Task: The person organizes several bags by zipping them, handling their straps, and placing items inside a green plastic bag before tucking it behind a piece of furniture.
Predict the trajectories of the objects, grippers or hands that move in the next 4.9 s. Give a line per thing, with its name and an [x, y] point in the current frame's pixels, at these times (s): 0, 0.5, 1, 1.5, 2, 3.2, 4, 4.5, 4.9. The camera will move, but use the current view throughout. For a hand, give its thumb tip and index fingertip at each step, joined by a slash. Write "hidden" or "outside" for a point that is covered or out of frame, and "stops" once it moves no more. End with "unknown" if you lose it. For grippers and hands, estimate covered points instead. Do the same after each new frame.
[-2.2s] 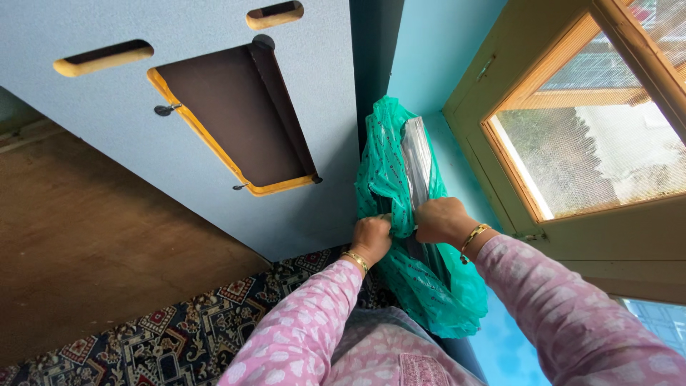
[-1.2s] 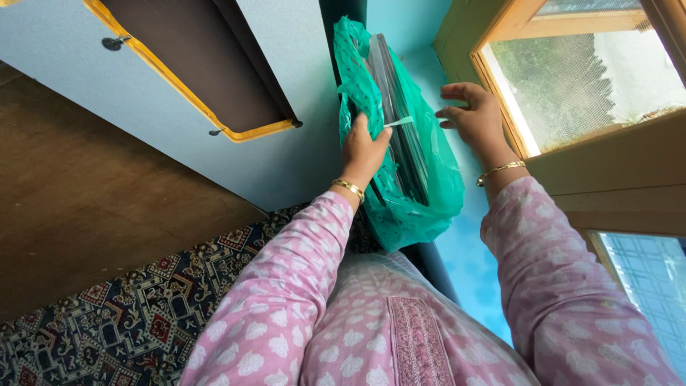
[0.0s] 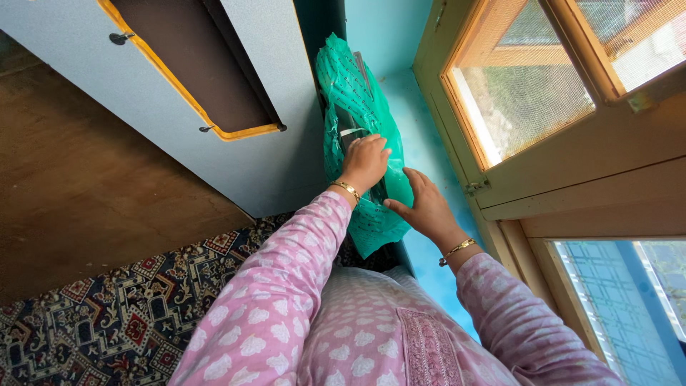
green plastic bag with flat silver items inside: [364, 145] [361, 152] [358, 152] [351, 155] [367, 152] [374, 193] [379, 279] [310, 261] [252, 209]
left hand: [389, 150]/[384, 145] [383, 164]/[388, 147] [372, 175]/[380, 153] [317, 175]/[322, 161] [346, 162]/[343, 146] [383, 178]/[366, 191] [368, 234]/[363, 233] [300, 222]/[306, 228] [247, 186]/[254, 197]
right hand: [386, 205]/[405, 168] [391, 207]/[408, 176] [386, 196]/[405, 172] [378, 177]/[393, 163] [367, 153]/[385, 137] [388, 182]/[382, 183] [365, 243]/[370, 246] [315, 243]/[312, 243] [258, 209]/[257, 206]

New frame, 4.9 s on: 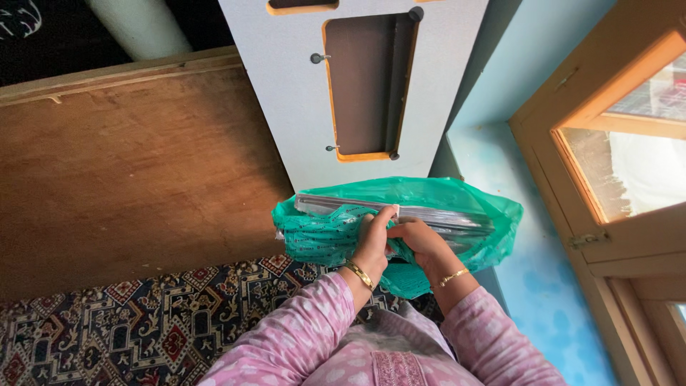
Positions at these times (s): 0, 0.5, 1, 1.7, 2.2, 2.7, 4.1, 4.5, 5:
green plastic bag with flat silver items inside: [399, 228] [378, 189] [367, 185] [367, 189] [369, 185] [371, 184] hidden hidden hidden
left hand: [392, 205]/[390, 218] [364, 150]/[364, 162] [340, 134]/[334, 137] [311, 162]/[304, 153] [331, 178]/[329, 172] [310, 216]/[309, 212] outside outside outside
right hand: [387, 231]/[383, 228] [365, 173]/[364, 175] [362, 148]/[369, 135] [419, 158]/[432, 137] [374, 189]/[375, 176] [357, 232]/[351, 225] outside outside outside

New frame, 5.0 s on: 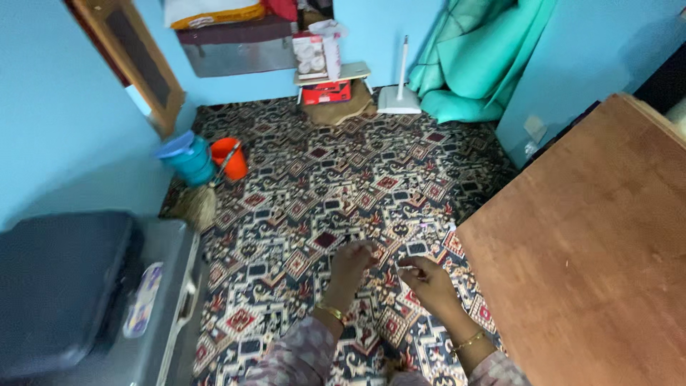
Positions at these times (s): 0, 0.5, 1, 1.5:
left hand: [370, 246]/[377, 246] [381, 144]/[386, 145] [370, 75]/[375, 80] [402, 47]/[406, 52]
right hand: [402, 274]/[401, 265] [393, 154]/[391, 150] [377, 89]/[377, 87] [401, 54]/[400, 56]

